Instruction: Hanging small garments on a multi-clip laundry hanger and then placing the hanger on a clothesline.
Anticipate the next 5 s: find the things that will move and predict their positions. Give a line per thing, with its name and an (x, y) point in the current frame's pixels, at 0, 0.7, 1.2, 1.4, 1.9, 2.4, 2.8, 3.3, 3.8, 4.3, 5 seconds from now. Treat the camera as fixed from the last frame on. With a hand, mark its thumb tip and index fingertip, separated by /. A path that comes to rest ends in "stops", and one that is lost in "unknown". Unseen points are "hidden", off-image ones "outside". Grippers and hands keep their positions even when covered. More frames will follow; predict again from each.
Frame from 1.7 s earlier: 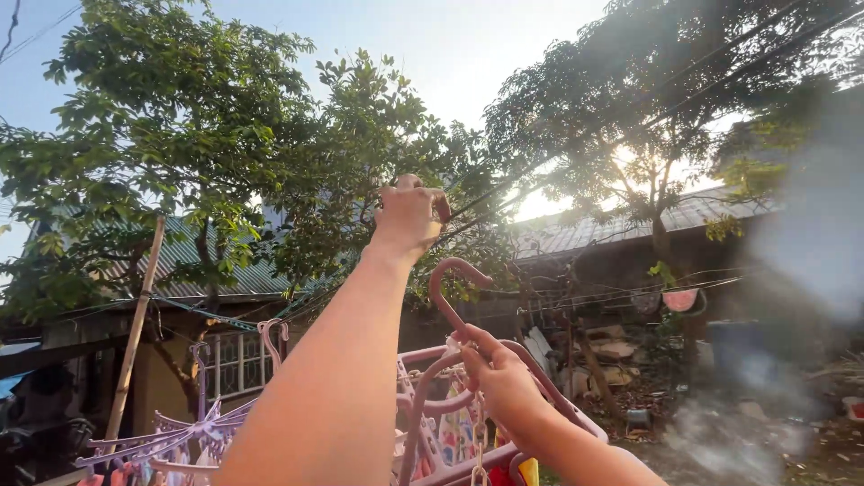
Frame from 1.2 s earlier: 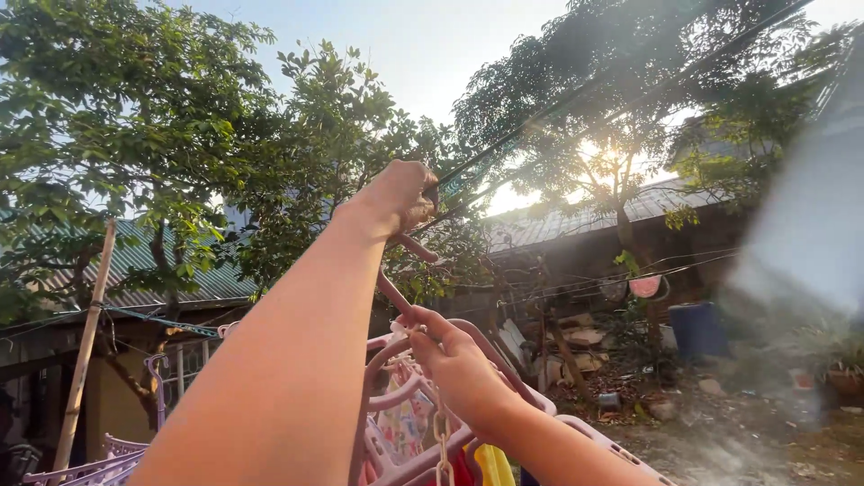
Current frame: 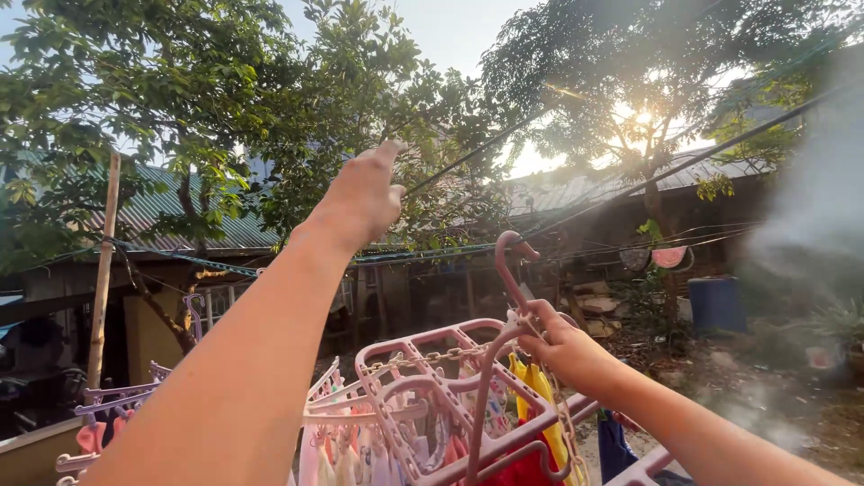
pink rectangular clip hanger with clothes: (513, 425) (486, 484) outside outside outside (603, 463) outside outside outside (579, 483) outside
left hand: (395, 191)/(400, 153) (397, 412)/(392, 427) outside/(441, 479) outside outside outside outside/(647, 473) outside/(624, 466) (544, 305)/(555, 301) (581, 285)/(565, 277) (565, 291)/(568, 288)
right hand: (519, 347)/(516, 322) (505, 336)/(500, 320) outside outside outside outside outside (594, 388)/(595, 376) (603, 374)/(597, 360) (599, 362)/(602, 353) (601, 342)/(602, 341)

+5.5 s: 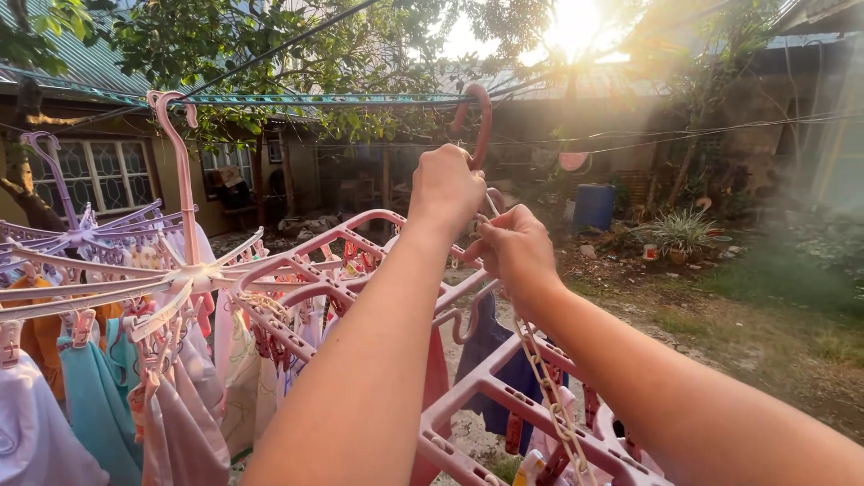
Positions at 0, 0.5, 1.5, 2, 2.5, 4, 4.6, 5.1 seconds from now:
pink rectangular clip hanger with clothes: (459, 348) (459, 358) (400, 223) stops
light pink umbrella-style clip hanger with clothes: (196, 281) (196, 281) (196, 281) (196, 281) (235, 274) (253, 215) (256, 196) (260, 211)
left hand: (474, 173)/(473, 174) (480, 173)/(477, 173) (141, 195)/(151, 172) (8, 224)/(35, 208) (52, 151)/(81, 135) (284, 78)/(310, 60) (271, 87)/(300, 50) (272, 57)/outside
right hand: (485, 226)/(486, 225) (480, 217)/(487, 217) (338, 201)/(353, 182) (236, 212)/(250, 205) (264, 164)/(293, 164) (325, 101)/(327, 107) (338, 98)/(330, 101) (320, 137)/(315, 144)

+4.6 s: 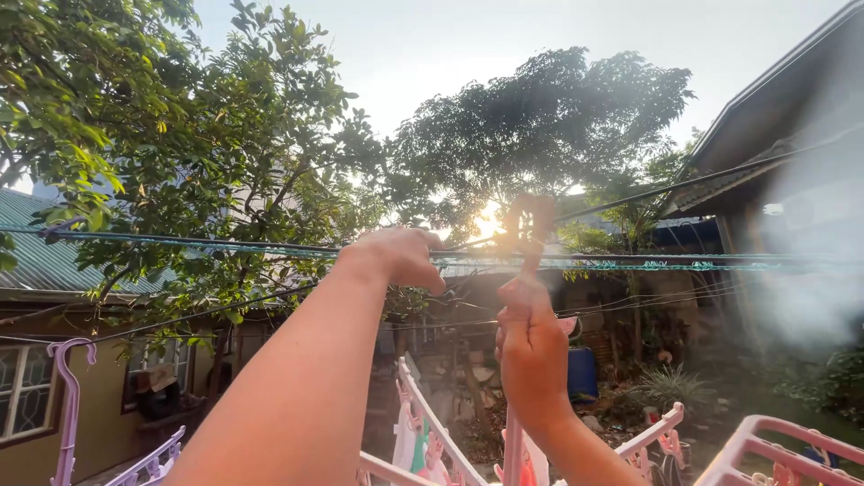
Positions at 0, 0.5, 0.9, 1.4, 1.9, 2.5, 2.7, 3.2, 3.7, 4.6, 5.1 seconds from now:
pink rectangular clip hanger with clothes: (790, 456) (790, 456) (790, 456) (790, 456) (790, 456) (790, 456) (790, 456) (790, 456) (790, 456) (790, 456) outside
light pink umbrella-style clip hanger with clothes: (510, 472) outside outside outside outside outside outside outside outside outside outside
left hand: (435, 291)/(447, 246) (446, 257)/(449, 198) (428, 282)/(412, 271) (379, 283)/(416, 268) (421, 312)/(433, 304) (418, 403)/(399, 307) outside outside outside outside outside
right hand: (515, 299)/(500, 302) (489, 347)/(475, 355) (496, 349)/(477, 356) (477, 362)/(459, 368) (441, 346)/(434, 361) (399, 400)/(395, 411) outside/(425, 465) outside outside outside outside

